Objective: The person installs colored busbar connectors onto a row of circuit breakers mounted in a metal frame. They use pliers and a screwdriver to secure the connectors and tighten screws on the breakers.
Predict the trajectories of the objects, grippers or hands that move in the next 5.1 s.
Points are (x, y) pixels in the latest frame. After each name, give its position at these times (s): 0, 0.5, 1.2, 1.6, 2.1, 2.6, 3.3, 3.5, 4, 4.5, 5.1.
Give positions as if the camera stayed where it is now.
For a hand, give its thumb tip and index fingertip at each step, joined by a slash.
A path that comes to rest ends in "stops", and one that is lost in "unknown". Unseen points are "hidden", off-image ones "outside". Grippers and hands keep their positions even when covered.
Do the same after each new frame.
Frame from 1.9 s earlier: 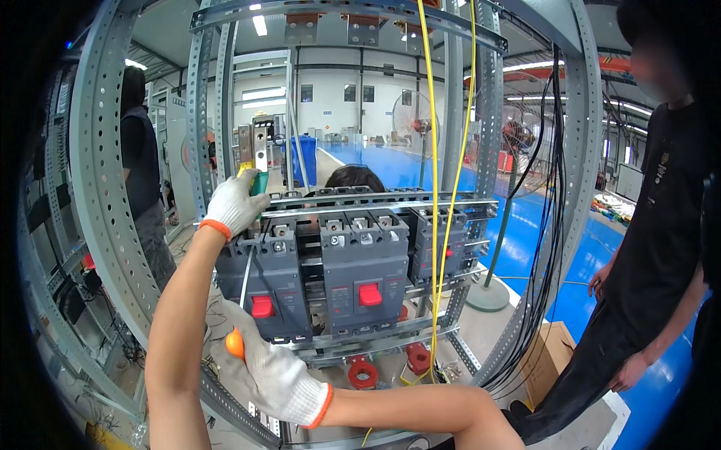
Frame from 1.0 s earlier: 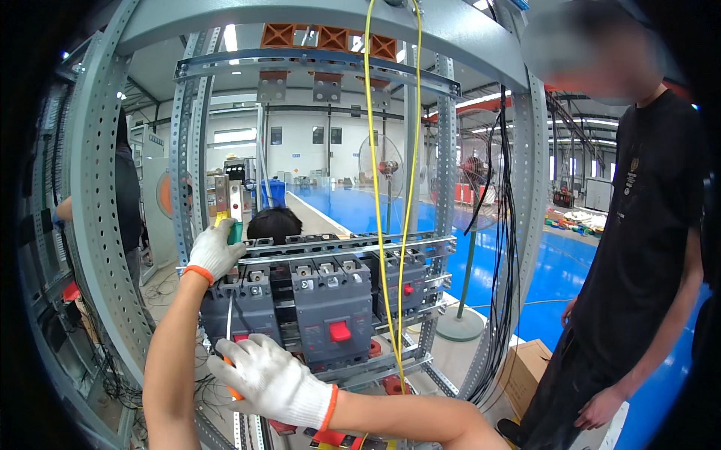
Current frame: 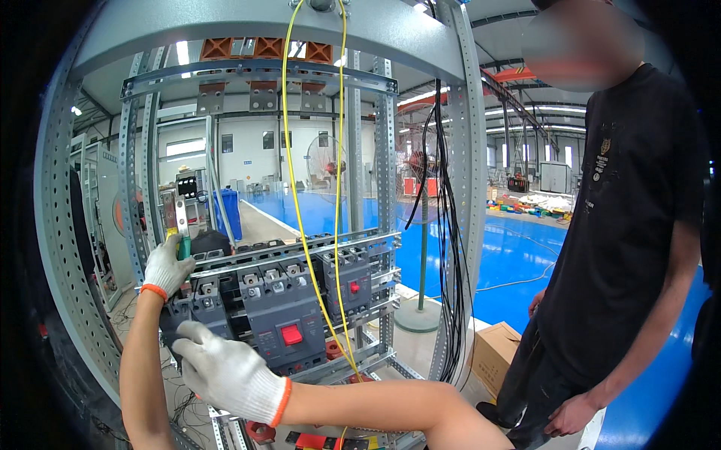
orange T-handle hex key: (180, 358) (190, 335) (193, 360) (195, 362) (201, 384) (186, 365) (166, 350) (187, 356) (197, 379) (188, 367) (185, 370)
right hand: (191, 367)/(183, 341) (190, 400)/(163, 381) (223, 423)/(202, 411) (199, 401)/(180, 374) (192, 342)/(178, 306) (201, 411)/(165, 389) (151, 351)/(164, 347) (165, 349)/(173, 331) (184, 353)/(175, 348) (195, 361)/(189, 322) (170, 379)/(169, 362)

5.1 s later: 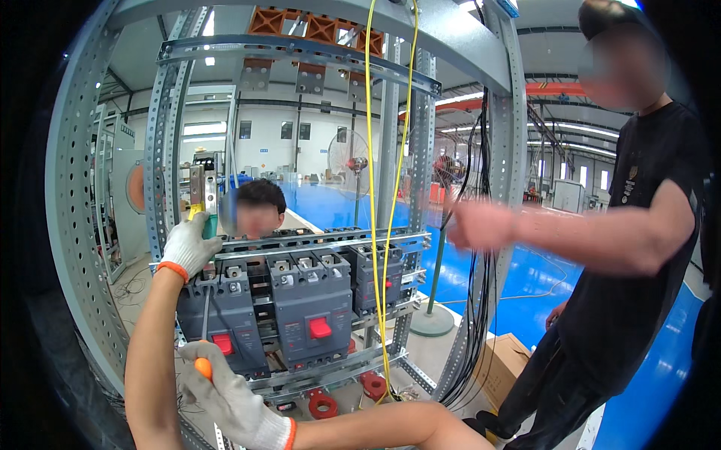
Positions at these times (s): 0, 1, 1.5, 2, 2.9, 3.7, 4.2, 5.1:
orange T-handle hex key: (204, 360) (209, 337) (203, 362) (191, 373) (181, 357) (203, 362) (195, 356) (199, 362)
right hand: (186, 369)/(185, 350) (177, 373)/(180, 347) (237, 365)/(219, 340) (215, 415)/(189, 384) (182, 365)/(167, 330) (238, 390)/(245, 374) (210, 395)/(196, 356) (219, 411)/(206, 349)

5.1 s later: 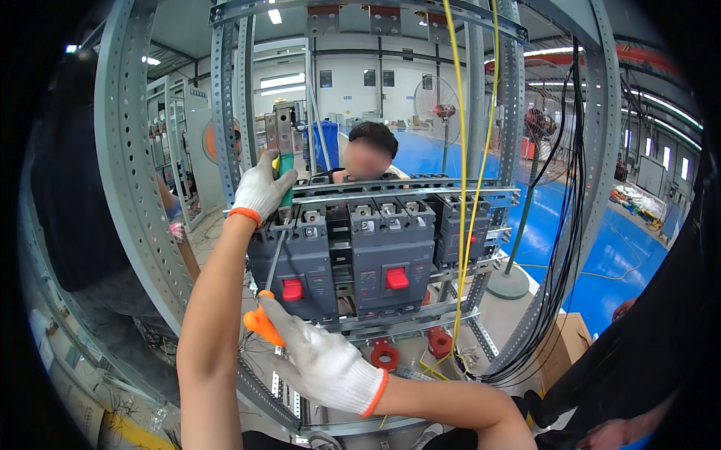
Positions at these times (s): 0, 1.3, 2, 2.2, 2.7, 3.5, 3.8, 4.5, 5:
left hand: (292, 172)/(274, 152) (291, 193)/(275, 170) (287, 194)/(272, 179) (289, 196)/(273, 174) (295, 195)/(274, 185) (294, 195)/(274, 181) (295, 194)/(274, 187) (308, 186)/(290, 186) (304, 186)/(286, 186)
right hand: (277, 357)/(274, 294) (430, 419)/(432, 412) (432, 419)/(438, 412) (435, 418)/(440, 410) (435, 417)/(440, 411) (435, 419)/(440, 408) (435, 417)/(442, 412) (357, 370)/(349, 355) (251, 313)/(246, 301)

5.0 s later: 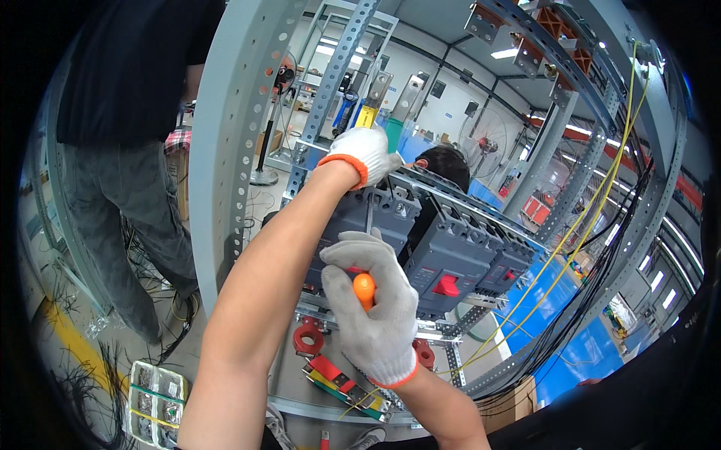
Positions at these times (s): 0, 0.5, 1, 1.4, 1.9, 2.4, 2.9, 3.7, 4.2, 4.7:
orange T-handle hex key: (364, 283) (378, 277) (369, 277) (382, 296) (382, 246) (386, 262) (378, 237) (373, 281) stops
right hand: (332, 276)/(333, 260) (359, 272)/(378, 242) (355, 269)/(373, 239) (362, 304)/(371, 257) (365, 304)/(339, 268) (375, 327)/(362, 307) (368, 328)/(350, 300) (336, 264)/(331, 245) (346, 262)/(356, 242) (358, 265)/(376, 247)

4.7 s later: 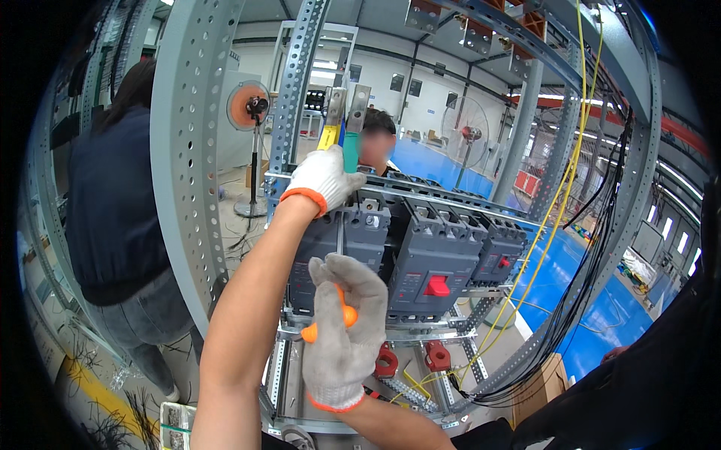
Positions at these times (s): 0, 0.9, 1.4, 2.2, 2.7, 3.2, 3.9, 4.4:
orange T-handle hex key: (340, 301) (323, 293) (331, 286) (431, 388) (427, 387) (454, 401) (471, 421) (458, 425)
left hand: (362, 177)/(333, 165) (365, 177)/(336, 169) (362, 178)/(336, 152) (359, 179)/(336, 151) (361, 179)/(341, 148) (302, 167)/(289, 159) (277, 192)/(282, 191) (315, 159)/(294, 163)
right hand: (325, 286)/(339, 266) (294, 316)/(298, 295) (293, 342)/(300, 333) (416, 398)/(417, 378) (412, 396)/(413, 378) (440, 407)/(442, 400) (476, 404)/(473, 413) (458, 411)/(456, 417)

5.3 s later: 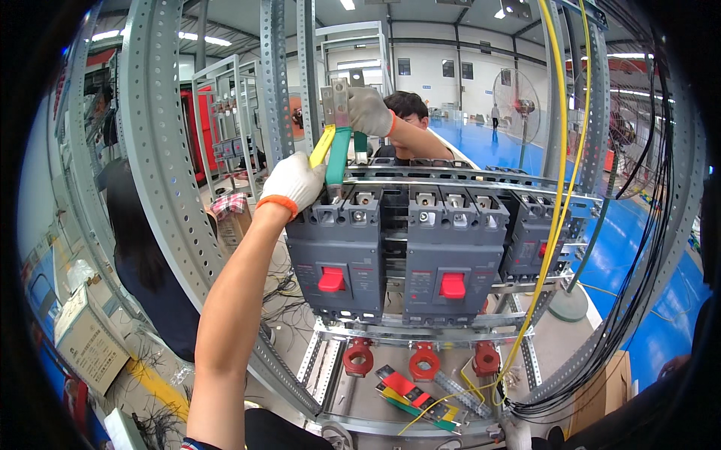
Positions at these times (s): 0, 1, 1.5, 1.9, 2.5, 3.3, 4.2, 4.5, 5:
left hand: (322, 165)/(304, 167) (322, 165)/(305, 171) (332, 171)/(318, 174) (322, 175)/(320, 173) (324, 171)/(312, 169) (325, 169)/(309, 172) (320, 171)/(304, 175) (317, 171)/(308, 173) (311, 171)/(299, 175)
right hand: (502, 419)/(498, 427) (500, 419)/(498, 419) (499, 422)/(503, 413) (498, 425)/(502, 420) (496, 422)/(499, 413) (495, 424)/(499, 426) (493, 426)/(499, 427) (491, 428)/(496, 429) (485, 430)/(492, 431)

